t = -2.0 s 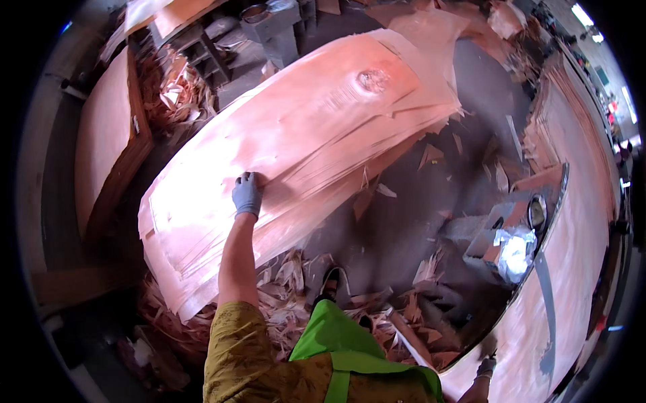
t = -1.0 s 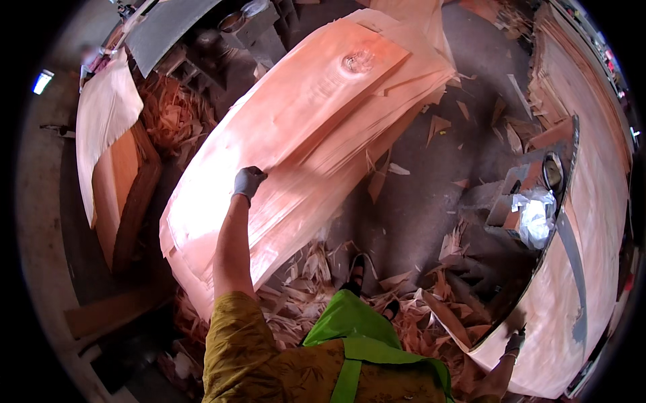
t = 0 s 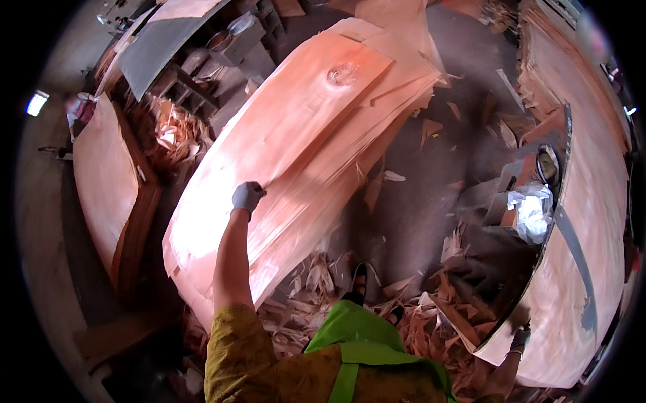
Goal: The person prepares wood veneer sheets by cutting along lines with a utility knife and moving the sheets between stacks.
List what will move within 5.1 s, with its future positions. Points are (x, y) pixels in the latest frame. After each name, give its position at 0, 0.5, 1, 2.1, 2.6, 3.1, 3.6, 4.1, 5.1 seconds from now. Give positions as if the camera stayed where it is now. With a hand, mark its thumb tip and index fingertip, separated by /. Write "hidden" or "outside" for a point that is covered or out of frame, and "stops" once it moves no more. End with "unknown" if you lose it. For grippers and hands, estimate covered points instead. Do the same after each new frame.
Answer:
wood veneer sheet with knot: (275, 136) (268, 130) (330, 105) (582, 369) hidden (571, 351) (556, 325) (563, 345) (555, 348)
dark utility knife: (527, 325) (523, 328) (515, 336) (538, 347) (548, 356) (549, 361) (547, 373) (565, 367) (542, 389)
left hand: (267, 192)/(261, 191) (228, 167)/(226, 171) (273, 148)/(269, 144) unknown
right hand: (520, 331)/(525, 325) (517, 330)/(521, 326) (507, 333)/(514, 329) (533, 348)/(534, 344) (547, 355)/(548, 352) (550, 359)/(548, 359) (547, 372)/(547, 370) (568, 364)/(566, 364) (549, 383)/(547, 383)

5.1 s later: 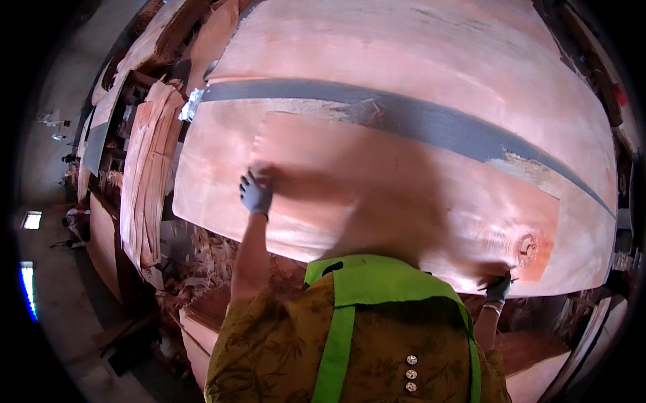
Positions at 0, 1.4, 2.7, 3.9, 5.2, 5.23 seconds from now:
wood veneer sheet with knot: (389, 191) (405, 201) (399, 209) (393, 214) (415, 202) (415, 203)
dark utility knife: (497, 283) (535, 266) (538, 191) (539, 177) (527, 160) (527, 161)
left hand: (271, 182)/(247, 171) (295, 214)/(301, 202) (266, 127)/(265, 125) (277, 114)/(276, 114) (281, 130)/(271, 121) (281, 131)/(271, 121)
right hand: (507, 269)/(503, 270) (532, 262)/(536, 257) (534, 188)/(537, 188) (538, 174)/(540, 170) (528, 161)/(530, 159) (528, 161)/(530, 159)

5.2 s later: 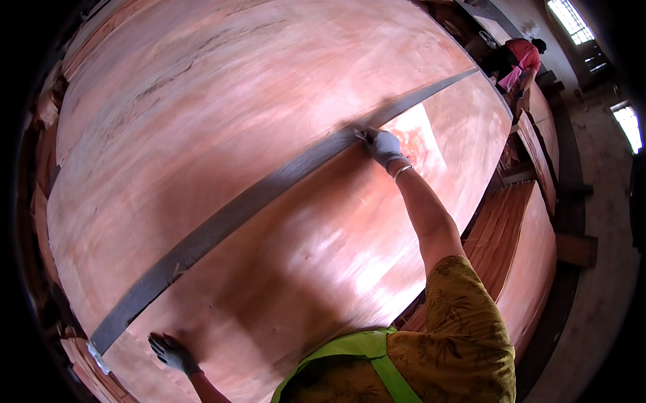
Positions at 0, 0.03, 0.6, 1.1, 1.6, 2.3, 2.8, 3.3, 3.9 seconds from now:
wood veneer sheet with knot: (303, 262) (303, 263) (275, 278) stops
dark utility knife: (362, 136) (363, 136) (368, 193) (250, 294) (145, 322) (152, 328) (185, 326) (234, 319) (273, 277)
left hand: (163, 336)/(150, 335) (164, 337)/(151, 335) (167, 332)/(154, 331) (170, 329)/(155, 329) (149, 330)/(142, 325) (151, 326)/(133, 320) (164, 340)/(149, 331) (166, 346)/(156, 333) (245, 282)/(220, 280)
right hand: (365, 136)/(365, 130) (365, 136)/(365, 130) (359, 202)/(358, 198) (259, 305)/(250, 294) (154, 330)/(150, 317) (159, 333)/(158, 324) (193, 347)/(191, 342) (237, 328)/(237, 317) (283, 277)/(280, 272)

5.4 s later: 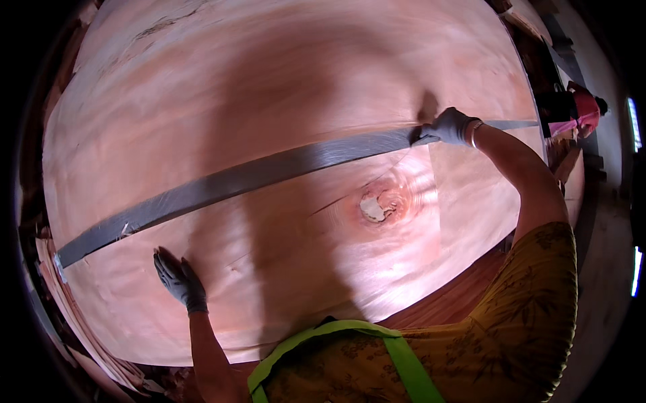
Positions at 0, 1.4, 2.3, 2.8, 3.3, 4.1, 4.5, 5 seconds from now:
wood veneer sheet with knot: (278, 257) (278, 257) (217, 282) (172, 316) (162, 331) stops
dark utility knife: (421, 135) (226, 208) (228, 202) (211, 214) (48, 218) hidden hidden (143, 306)
left hand: (181, 261)/(161, 249) (197, 261)/(166, 250) (182, 350)/(180, 345) (122, 349)/(119, 344) (102, 314)/(95, 306) unknown
right hand: (436, 133)/(428, 130) (226, 224)/(231, 211) (229, 216)/(237, 203) (216, 223)/(209, 205) (51, 232)/(58, 218) unknown

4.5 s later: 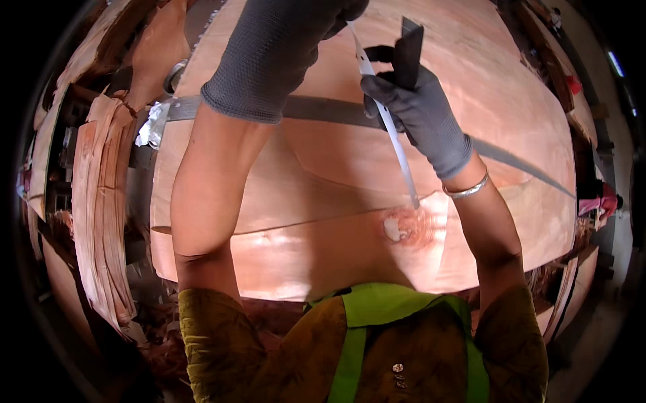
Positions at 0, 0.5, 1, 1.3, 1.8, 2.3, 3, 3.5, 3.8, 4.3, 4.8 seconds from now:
dark utility knife: (407, 60) (408, 190) (381, 205) (382, 204) (349, 163) (307, 131) (479, 217) (471, 192) (465, 207) (470, 222) (530, 187)
white perforated tape strip: (389, 121) (389, 200) (370, 219) (372, 227) (330, 176) (303, 148) (465, 213) (461, 209) (451, 216) (458, 222) (524, 191)
left hand: outside (339, 194)/(342, 179) (338, 193)/(350, 178) (342, 201)/(356, 193) (287, 170)/(278, 151) (291, 155)/(289, 137) (315, 149)/(313, 134) (451, 202)/(459, 193) (447, 203)/(455, 195) (443, 194)/(452, 187) (510, 188)/(514, 180)
right hand: (364, 80)/(360, 82) (391, 195)/(387, 196) (365, 211)/(366, 216) (367, 213)/(369, 222) (335, 177)/(338, 185) (300, 143)/(302, 141) (466, 219)/(464, 223) (460, 196)/(467, 181) (458, 208)/(454, 212) (470, 227)/(463, 228) (525, 189)/(523, 192)

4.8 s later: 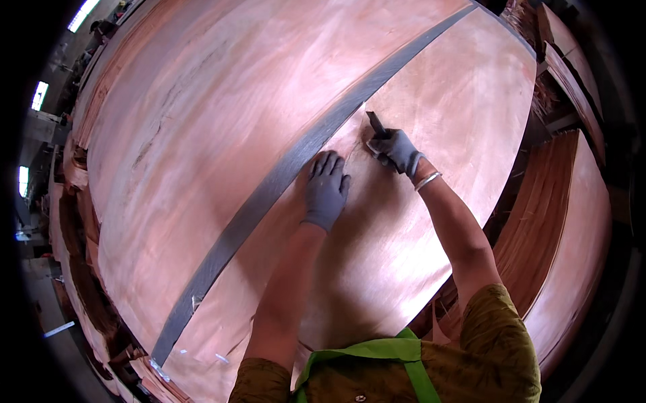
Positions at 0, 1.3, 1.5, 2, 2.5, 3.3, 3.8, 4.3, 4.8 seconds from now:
wood veneer sheet with knot: (298, 363) (298, 363) (298, 363) (298, 363) (268, 395) outside outside hidden outside
dark utility knife: (376, 126) (361, 177) (322, 175) (342, 167) (369, 323) (260, 402) (243, 382) (256, 374) outside
white perforated tape strip: (371, 147) (358, 204) (324, 199) hidden hidden hidden hidden hidden hidden
left hand: (345, 177)/(340, 157) (278, 207)/(273, 185) (271, 314)/(266, 297) outside/(289, 400) outside/(261, 399) outside outside unknown
right hand: (369, 141)/(373, 146) (355, 192)/(359, 189) (324, 195)/(327, 189) (343, 183)/(354, 179) (372, 329)/(376, 331) outside (247, 385)/(254, 388) (257, 374)/(262, 377) outside

